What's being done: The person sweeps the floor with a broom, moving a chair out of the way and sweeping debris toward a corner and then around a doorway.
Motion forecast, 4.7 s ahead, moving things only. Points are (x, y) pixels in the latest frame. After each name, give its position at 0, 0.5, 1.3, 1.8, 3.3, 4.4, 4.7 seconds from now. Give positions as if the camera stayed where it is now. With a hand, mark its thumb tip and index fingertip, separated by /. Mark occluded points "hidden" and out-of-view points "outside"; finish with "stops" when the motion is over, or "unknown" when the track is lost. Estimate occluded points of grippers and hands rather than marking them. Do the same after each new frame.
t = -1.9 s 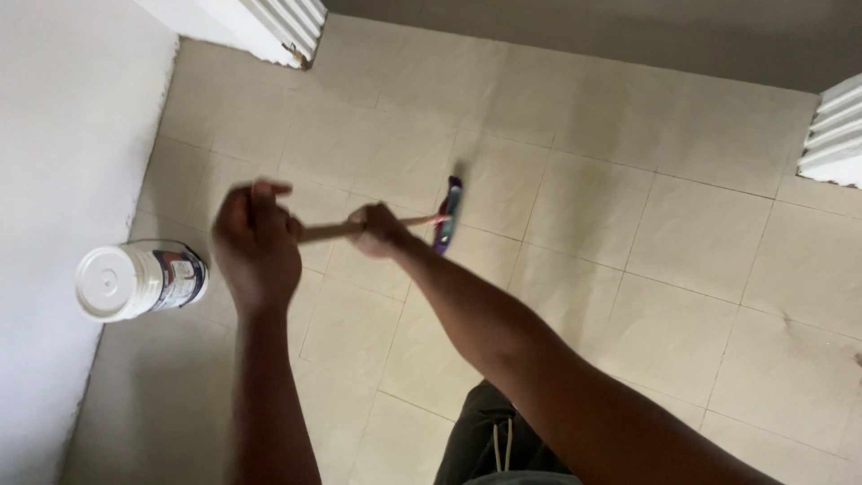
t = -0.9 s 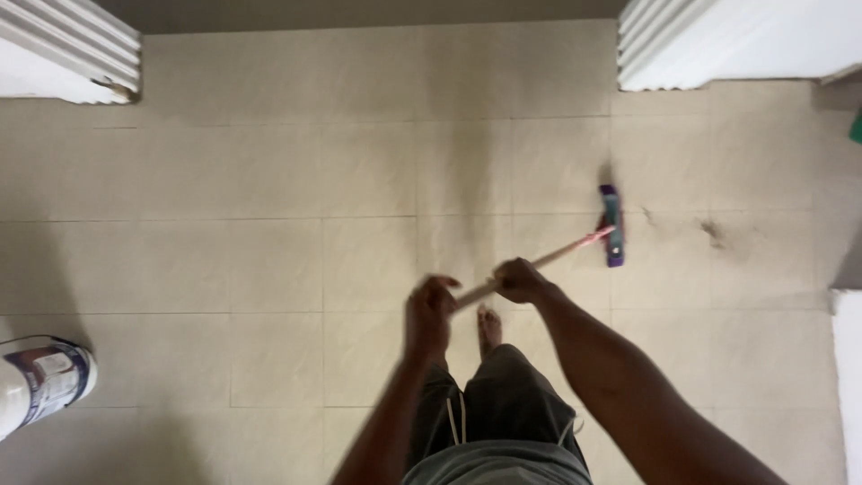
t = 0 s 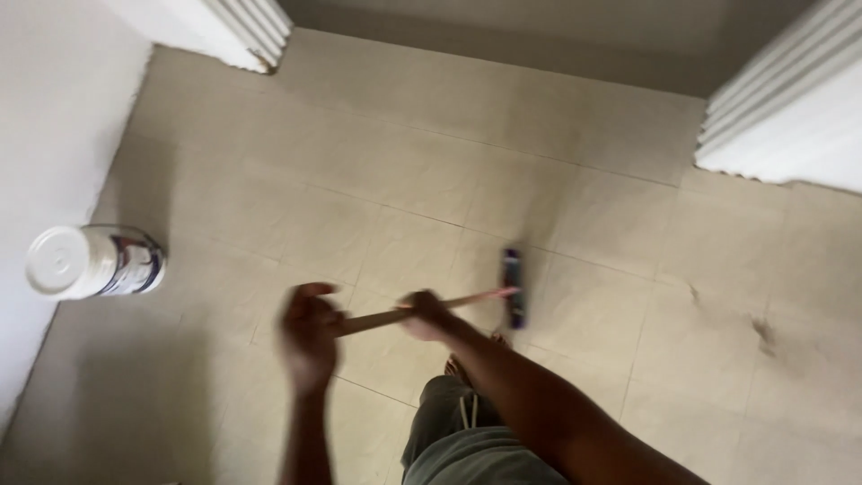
broom with wooden handle and purple head: (455, 303) (610, 290) (371, 71) (559, 129) (629, 21) (707, 117) (732, 193)
left hand: (321, 305)/(329, 293) (470, 276)/(485, 279) outside/(260, 3) (438, 98)/(451, 100) outside (653, 13)/(646, 43) (653, 99)/(649, 116)
right hand: (398, 316)/(406, 319) (523, 301)/(535, 302) (314, 110)/(331, 115) (488, 165)/(493, 168) (533, 24)/(530, 25) (612, 126)/(616, 130) (639, 187)/(640, 189)

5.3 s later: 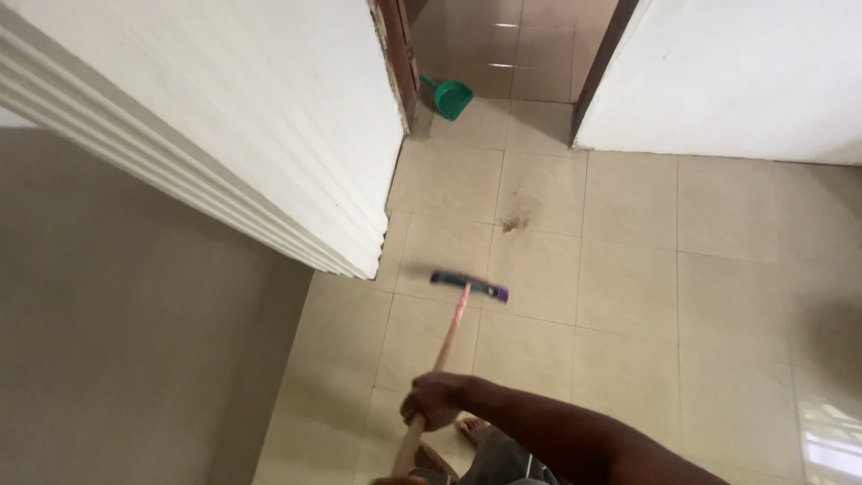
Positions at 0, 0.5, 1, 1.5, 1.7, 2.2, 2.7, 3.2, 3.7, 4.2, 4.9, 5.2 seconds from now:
broom with wooden handle and purple head: (447, 344) (434, 289) (346, 318) (342, 282) (347, 257) (331, 257) (360, 218) (372, 239) (397, 299) (440, 237) (385, 165) (366, 121)
left hand: (388, 416)/(399, 419) (370, 377)/(391, 394) (269, 363)/(290, 386) (275, 342)/(287, 366) (287, 317)/(299, 337) (242, 306)/(259, 335) (312, 280)/(320, 291) (345, 301)/(347, 314) (362, 353)/(372, 373) (447, 315)/(443, 331) (385, 176)/(381, 197) (336, 105)/(339, 121)
right hand: (423, 425)/(421, 425) (397, 339)/(414, 338) (298, 345)/(315, 357) (301, 303)/(315, 317) (314, 288)/(327, 297) (302, 287)/(316, 296) (335, 253)/(349, 259) (344, 275)/(358, 282) (350, 340)/(371, 348) (406, 289)/(421, 288) (367, 203)/(380, 215) (344, 161)/(357, 171)

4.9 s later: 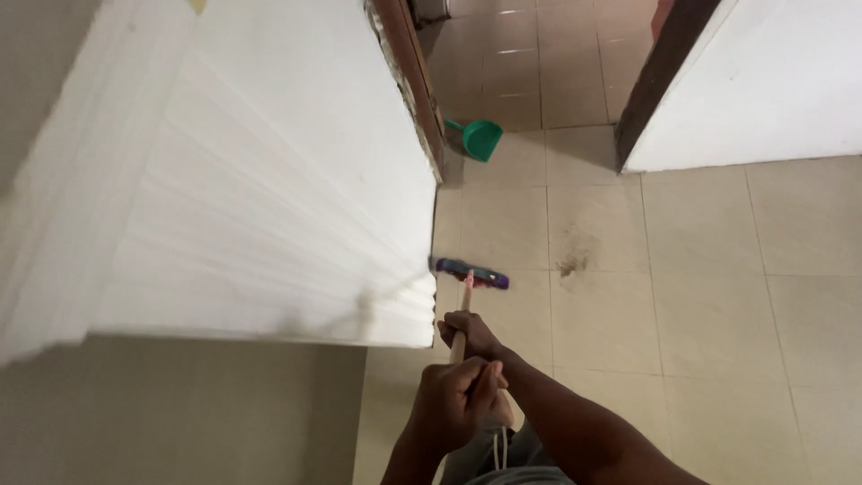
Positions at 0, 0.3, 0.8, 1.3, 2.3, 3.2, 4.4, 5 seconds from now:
broom with wooden handle and purple head: (466, 302) (433, 249) (435, 188) (422, 170) (426, 143) (419, 130) (444, 137) (462, 99)
left hand: (496, 364)/(492, 383) (419, 278)/(423, 290) (430, 226)/(431, 239) (359, 174)/(371, 190) (384, 149)/(392, 163) (385, 164)/(394, 177) (419, 125)/(424, 137) (438, 80)/(440, 92)
right hand: (440, 324)/(457, 335) (404, 275)/(421, 284) (408, 229)/(421, 235) (381, 215)/(395, 219) (397, 189)/(411, 194) (398, 190)/(408, 188) (414, 182)/(427, 188) (432, 146)/(442, 147)

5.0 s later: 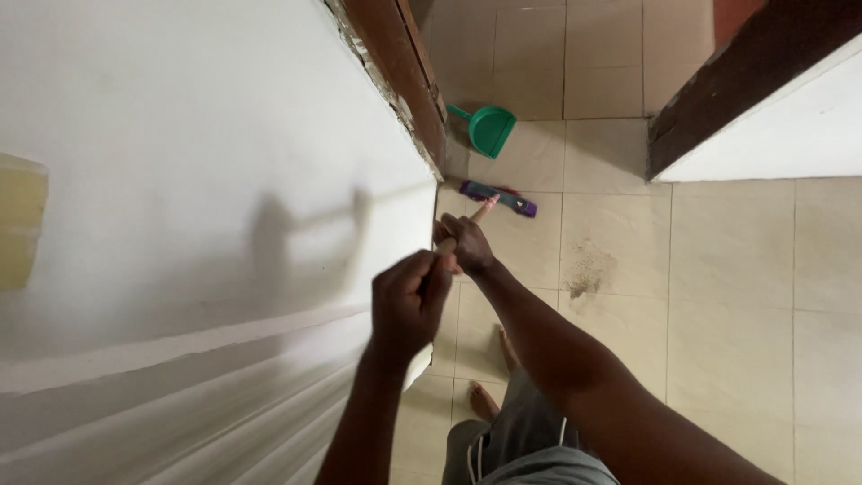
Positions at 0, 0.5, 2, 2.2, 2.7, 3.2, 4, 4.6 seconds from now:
broom with wooden handle and purple head: (478, 216) (488, 217) (467, 453) (491, 435) (527, 284) (665, 163) (691, 243) (709, 60)
left hand: (448, 260)/(449, 271) (485, 300)/(483, 306) outside outside (532, 393)/(501, 413) (641, 232)/(607, 272) (712, 128)/(667, 159) outside
right hand: (436, 236)/(448, 240) (454, 245)/(467, 249) (409, 410)/(428, 425) (437, 401)/(452, 410) (474, 291)/(488, 303) (556, 193)/(573, 191) (632, 209)/(620, 220) (624, 61)/(613, 85)

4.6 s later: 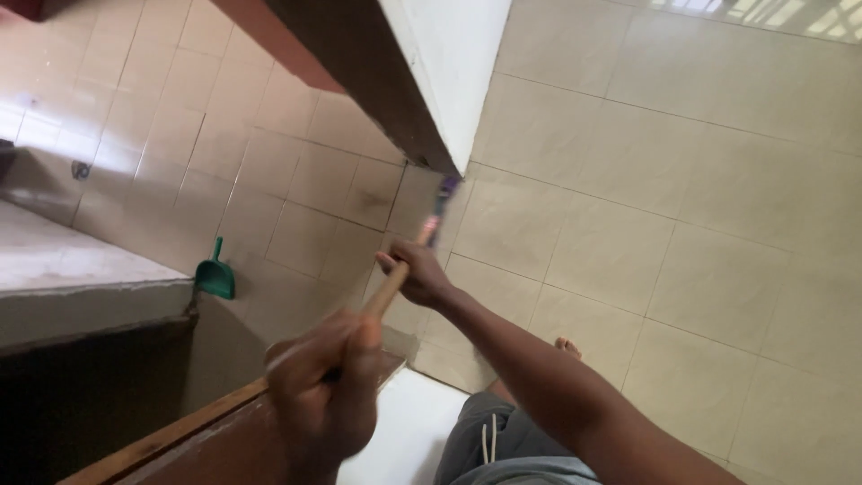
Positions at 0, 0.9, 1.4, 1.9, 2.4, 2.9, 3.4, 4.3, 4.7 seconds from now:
broom with wooden handle and purple head: (422, 238) (314, 242) (366, 301) (300, 295) (404, 393) (372, 344) (399, 380) (427, 371) (387, 336)
left hand: (367, 329)/(372, 369) (325, 334)/(317, 367) (353, 400)/(326, 433) (405, 382)/(393, 424) (502, 459)/outside (469, 396)/(467, 433) (517, 443)/outside (583, 390)/(583, 428) (502, 379)/(505, 395)
right hand: (382, 258)/(398, 268) (310, 282)/(324, 274) (356, 327)/(376, 335) (333, 337)/(348, 320) (420, 395)/(440, 378) (393, 368)/(402, 358) (409, 392)/(434, 375) (444, 357)/(456, 349) (406, 352)/(417, 342)

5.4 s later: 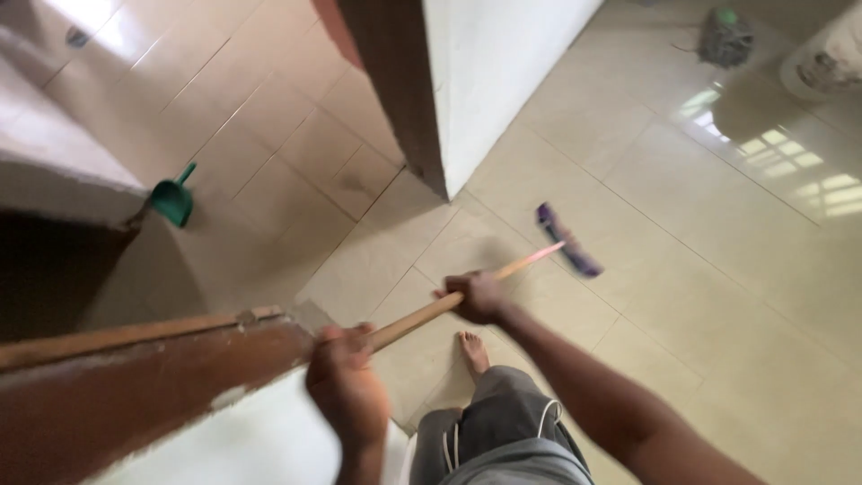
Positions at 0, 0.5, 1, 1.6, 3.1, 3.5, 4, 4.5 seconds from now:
broom with wooden handle and purple head: (506, 271) (501, 184) (494, 197) (519, 174) (447, 215) (351, 184) (378, 200) (438, 253)
left hand: (333, 340)/(355, 337) (431, 264)/(445, 239) (385, 292)/(392, 294) (449, 245)/(446, 229) (302, 203)/(314, 233) (190, 131)/(186, 163) (155, 119)/(162, 163) (328, 208)/(325, 232)
right hand: (435, 294)/(454, 296) (458, 228)/(470, 231) (433, 239)/(448, 242) (465, 219)/(481, 219) (392, 221)/(405, 232) (302, 181)/(316, 191) (310, 197)/(333, 208) (395, 246)/(405, 256)

